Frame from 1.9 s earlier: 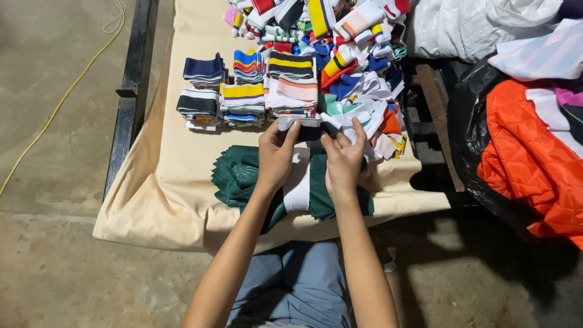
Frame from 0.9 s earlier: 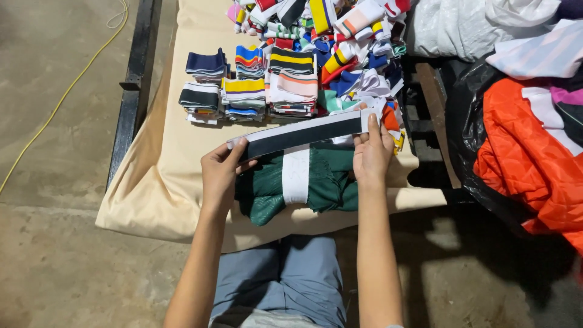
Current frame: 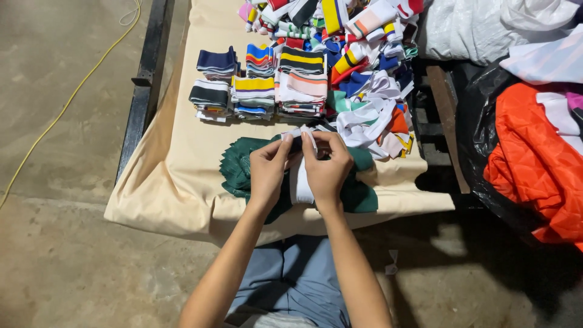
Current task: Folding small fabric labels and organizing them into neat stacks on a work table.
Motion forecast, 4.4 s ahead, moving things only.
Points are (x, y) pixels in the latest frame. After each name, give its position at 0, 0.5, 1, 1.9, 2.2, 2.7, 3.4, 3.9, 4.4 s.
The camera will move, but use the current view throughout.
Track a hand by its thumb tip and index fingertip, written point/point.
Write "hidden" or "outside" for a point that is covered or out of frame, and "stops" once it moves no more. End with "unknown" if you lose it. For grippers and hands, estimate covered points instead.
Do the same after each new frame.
black and white fabric strip: (299, 140) (297, 142) (301, 131) (307, 137) (307, 136) (304, 135) (243, 96) (207, 85) (206, 92)
left hand: (292, 134)/(297, 135) (288, 135)/(303, 141) (284, 117)/(299, 121) (301, 131)/(307, 132) (302, 132)/(307, 132) (299, 129)/(307, 131) (230, 84)/(226, 84) (191, 71)/(188, 71) (191, 84)/(187, 87)
right hand: (302, 132)/(308, 135) (290, 140)/(289, 139) (323, 135)/(314, 119) (312, 132)/(314, 140) (312, 141)/(304, 140) (308, 134)/(308, 148) (254, 90)/(253, 84) (212, 84)/(206, 81) (215, 99)/(214, 92)

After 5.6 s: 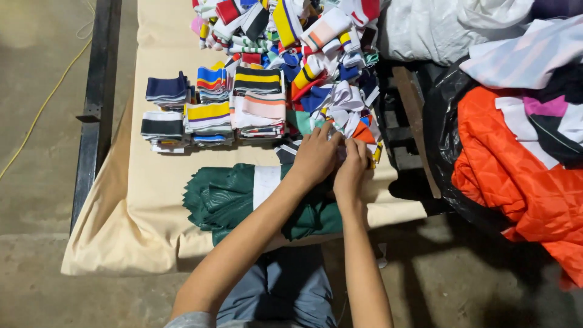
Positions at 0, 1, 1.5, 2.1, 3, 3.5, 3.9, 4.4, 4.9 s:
red fabric strip: (307, 88) (308, 84) (315, 113) (272, 120) (276, 126) (270, 140) (266, 159) (259, 176) (262, 183)
left hand: (334, 154)/(339, 138) (318, 127)/(319, 111) (323, 107)/(325, 99) (228, 79)/(242, 68) (274, 174)/(286, 185) (233, 166)/(278, 170) (229, 163)/(284, 170) (262, 176)/(276, 186) (264, 189)/(281, 198)
right hand: (344, 150)/(343, 143) (318, 81)/(327, 75) (327, 118)/(333, 111) (300, 154)/(299, 157) (259, 150)/(260, 79) (250, 160)/(254, 98) (266, 148)/(271, 101) (260, 166)/(253, 153) (254, 179)/(251, 163)

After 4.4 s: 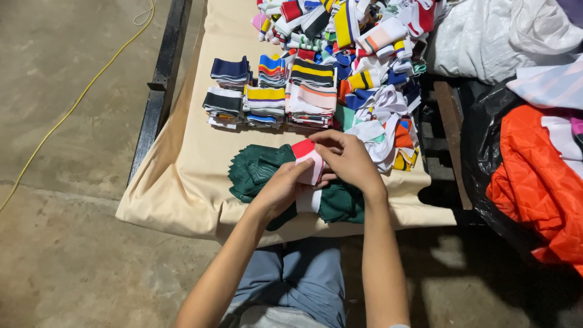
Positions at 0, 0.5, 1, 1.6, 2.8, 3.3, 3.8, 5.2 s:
red fabric strip: (308, 160) (309, 167) (309, 166) (305, 164) (326, 159) (325, 157) (318, 160) (298, 165)
left hand: (317, 157)/(326, 169) (316, 169)/(328, 181) (314, 166)/(325, 174) (299, 147)/(312, 160) (313, 171)/(315, 192) (303, 171)/(307, 187) (303, 158)/(308, 178) (284, 159)/(284, 163)
right hand: (314, 148)/(309, 136) (306, 161)/(304, 146) (316, 137)/(311, 139) (305, 169)/(302, 168) (357, 142)/(355, 150) (360, 135)/(356, 135) (328, 149)/(336, 149) (309, 162)/(313, 161)

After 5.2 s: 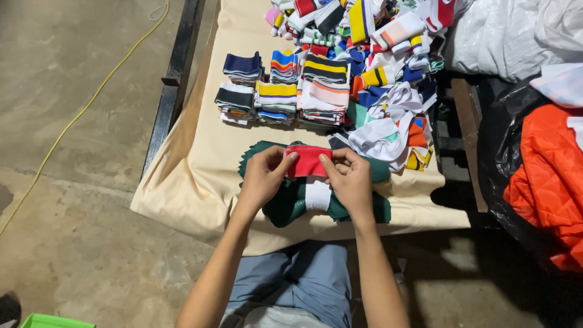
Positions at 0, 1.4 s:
red fabric strip: (309, 161) (326, 99)
left hand: (294, 155)/(294, 159) (327, 109)/(318, 85)
right hand: (320, 158)/(323, 158) (325, 113)/(334, 90)

